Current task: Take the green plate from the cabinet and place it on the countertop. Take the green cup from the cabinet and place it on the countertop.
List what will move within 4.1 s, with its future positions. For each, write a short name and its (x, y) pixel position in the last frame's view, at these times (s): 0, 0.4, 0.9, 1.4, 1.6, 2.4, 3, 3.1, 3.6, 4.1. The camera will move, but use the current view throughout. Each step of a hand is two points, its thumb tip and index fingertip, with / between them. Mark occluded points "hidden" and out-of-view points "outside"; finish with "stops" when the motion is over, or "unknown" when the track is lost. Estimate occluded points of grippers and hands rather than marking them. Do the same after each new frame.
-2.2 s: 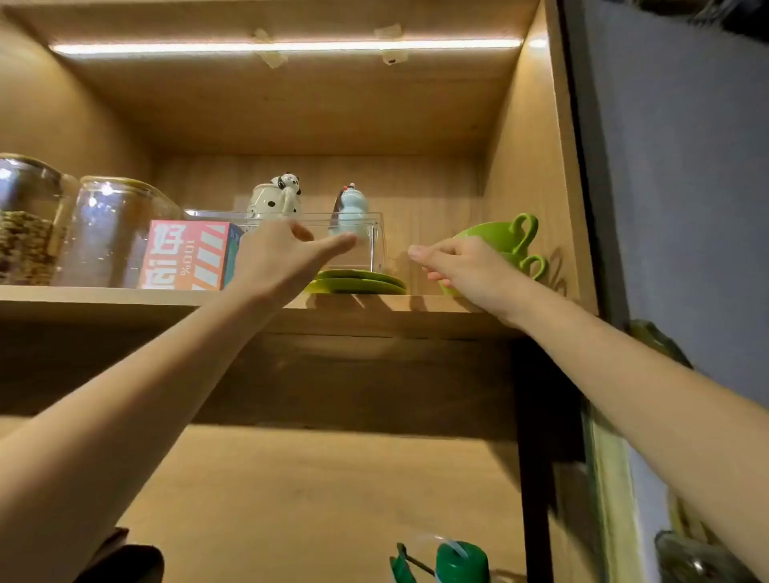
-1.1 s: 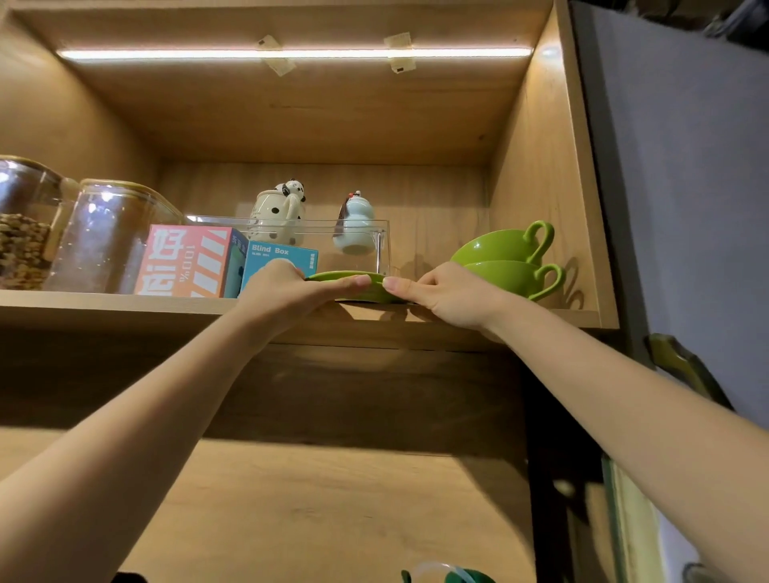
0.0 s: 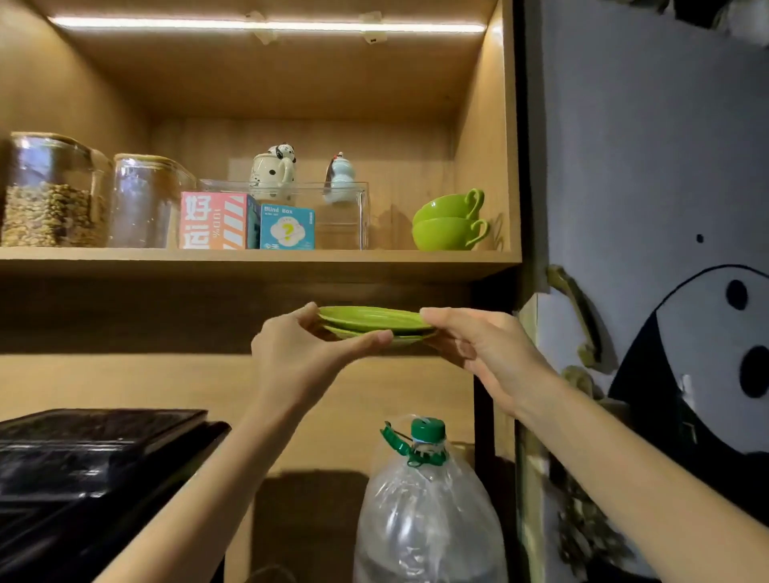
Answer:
green saucer: (376, 317) (368, 561) outside outside outside outside outside stops
green saucer: (376, 335) outside hidden hidden hidden hidden outside stops
left hand: (392, 336)/(323, 296) outside/(314, 515) outside outside outside outside outside outside (432, 579)/(420, 546) (461, 318)/(439, 281)
right hand: (419, 317)/(416, 320) (444, 544)/(433, 517) outside outside outside outside outside outside outside/(443, 543) (468, 348)/(462, 310)

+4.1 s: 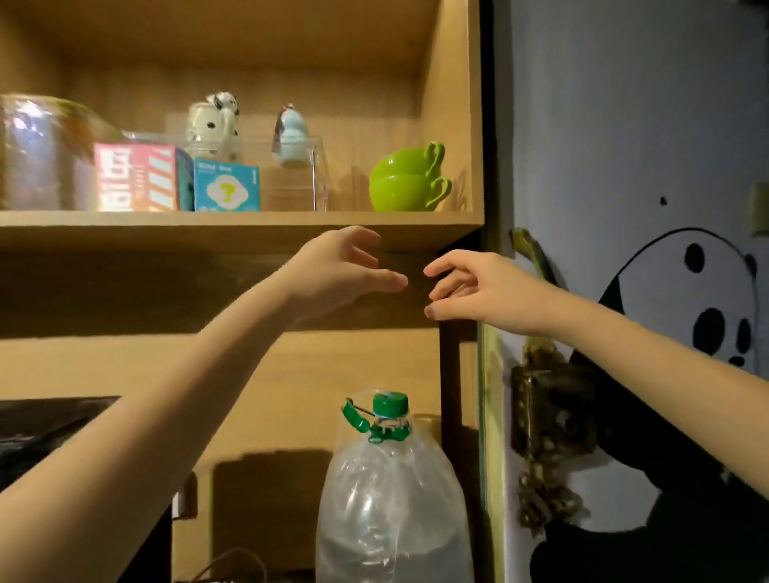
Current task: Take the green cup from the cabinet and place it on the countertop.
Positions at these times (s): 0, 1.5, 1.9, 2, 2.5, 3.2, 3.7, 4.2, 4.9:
green cup: (404, 165) (404, 158) (396, 136) (398, 128) (373, 303) outside outside outside outside
green cup: (402, 194) (406, 191) (398, 178) (398, 173) (372, 349) outside outside outside outside
left hand: (411, 279)/(390, 239) (414, 178)/(378, 207) (409, 161)/(366, 174) (409, 165)/(374, 179) (388, 348)/(368, 317) outside outside outside outside
right hand: (420, 312)/(416, 271) (444, 173)/(440, 183) (448, 149)/(438, 162) (449, 151)/(438, 165) (433, 339)/(417, 342) outside outside outside outside

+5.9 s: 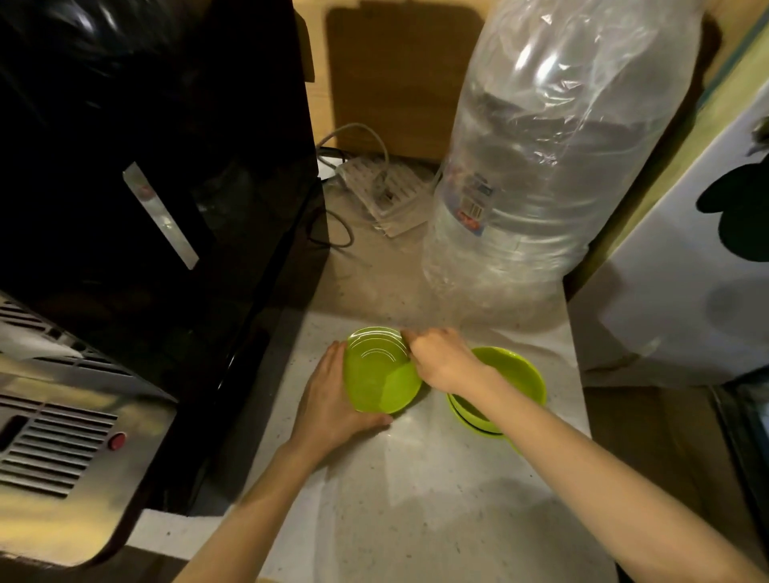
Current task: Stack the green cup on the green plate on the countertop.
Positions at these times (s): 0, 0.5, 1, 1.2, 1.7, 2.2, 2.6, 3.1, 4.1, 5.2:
green saucer: (380, 369) (366, 386) (353, 477) (357, 491) (362, 475) (367, 463) (367, 479) stops
green cup: (505, 379) (505, 379) (505, 379) (505, 379) (505, 379) (505, 379) (505, 379) (493, 386) (430, 337) (379, 355)
left hand: (398, 420)/(343, 334) (378, 446)/(329, 349) (362, 559)/(317, 436) (366, 581)/(322, 448) (370, 561)/(335, 439) (378, 552)/(341, 423) (457, 462)/(419, 363) (489, 432)/(459, 343) (432, 394)/(386, 306) (385, 400)/(346, 328)
right hand: (421, 348)/(407, 334) (413, 357)/(401, 346) (401, 446)/(386, 425) (403, 459)/(394, 437) (399, 453)/(398, 430) (405, 445)/(405, 416) (455, 411)/(452, 370) (536, 391)/(526, 379) (467, 344)/(461, 322) (412, 352)/(415, 359)

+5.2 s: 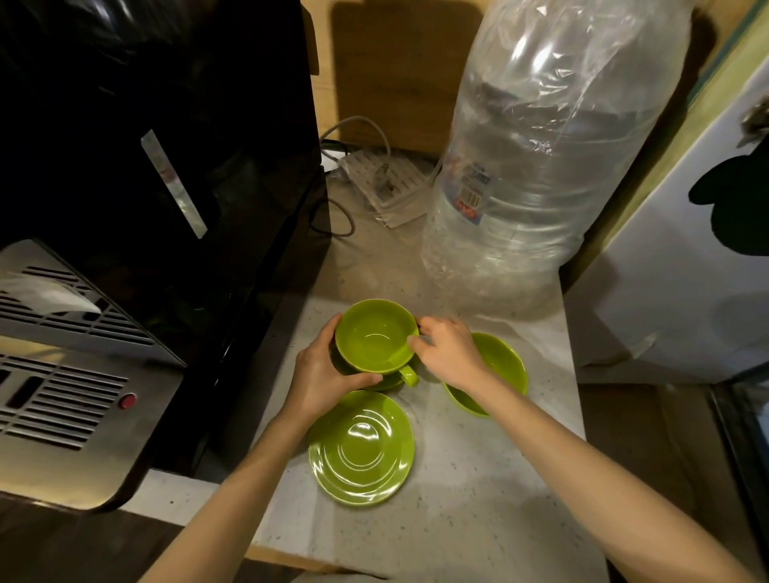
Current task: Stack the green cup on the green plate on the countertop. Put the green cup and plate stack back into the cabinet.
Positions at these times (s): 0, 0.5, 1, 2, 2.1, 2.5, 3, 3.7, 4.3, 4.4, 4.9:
green saucer: (361, 447) (361, 447) (361, 447) (361, 447) (361, 447) (361, 447) (361, 447) (359, 472) (366, 469) (370, 461) (439, 269)
green cup: (490, 373) (490, 373) (485, 374) (416, 401) (394, 414) (364, 446) (365, 438) (362, 433) (369, 431) (375, 421) (451, 198)
left hand: (383, 380)/(346, 311) (434, 379)/(396, 294) (499, 432)/(464, 329) (440, 474)/(393, 356) (417, 490)/(371, 371) (384, 519)/(342, 406) (380, 502)/(339, 400) (312, 453)/(319, 465) (326, 465)/(324, 465) (331, 459)/(328, 456) (383, 243)/(389, 256)
right hand: (409, 335)/(412, 343) (462, 330)/(457, 311) (517, 376)/(517, 354) (465, 390)/(455, 371) (443, 404)/(435, 391) (403, 433)/(401, 417) (403, 426)/(402, 409) (417, 430)/(411, 453) (415, 452)/(412, 441) (423, 445)/(420, 434) (531, 233)/(528, 244)

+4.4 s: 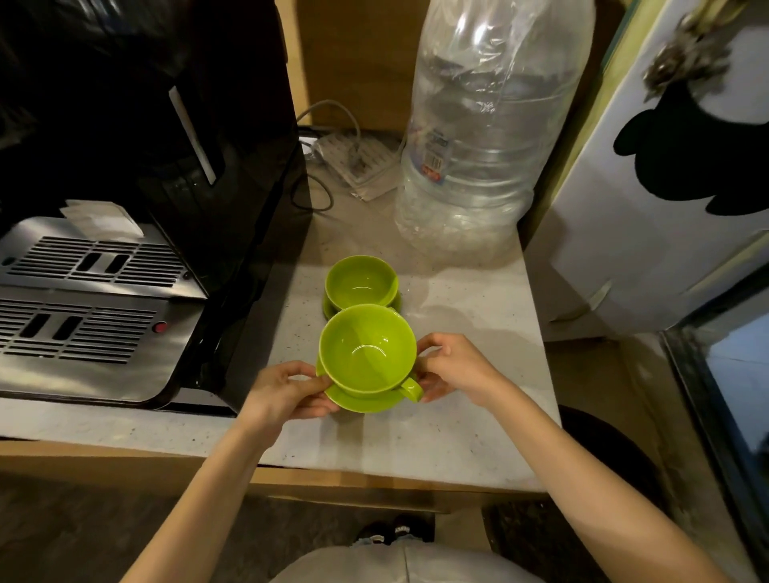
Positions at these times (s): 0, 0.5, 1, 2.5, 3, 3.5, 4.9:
green saucer: (367, 389) (413, 192) outside hidden hidden hidden hidden
green cup: (368, 349) (413, 126) outside hidden hidden hidden hidden
left hand: (333, 380)/(330, 379) (362, 174)/(368, 183) outside unknown
right hand: (410, 364)/(407, 357) (474, 158)/(472, 164) outside unknown

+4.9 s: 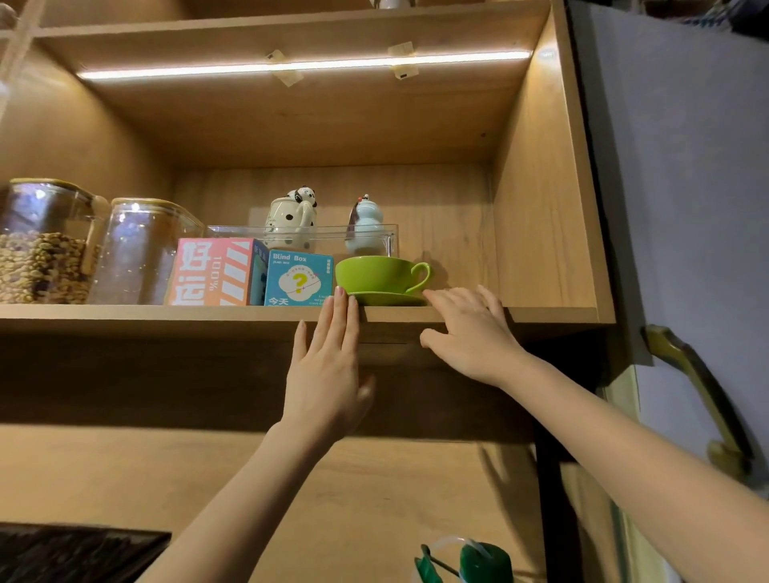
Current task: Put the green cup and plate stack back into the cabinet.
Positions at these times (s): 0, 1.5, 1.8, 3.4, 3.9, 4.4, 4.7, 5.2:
green saucer: hidden hidden hidden outside (527, 312) (520, 281) (515, 292) (514, 294)
green cup: hidden hidden hidden (497, 514) (506, 275) (506, 250) (502, 263) (504, 267)

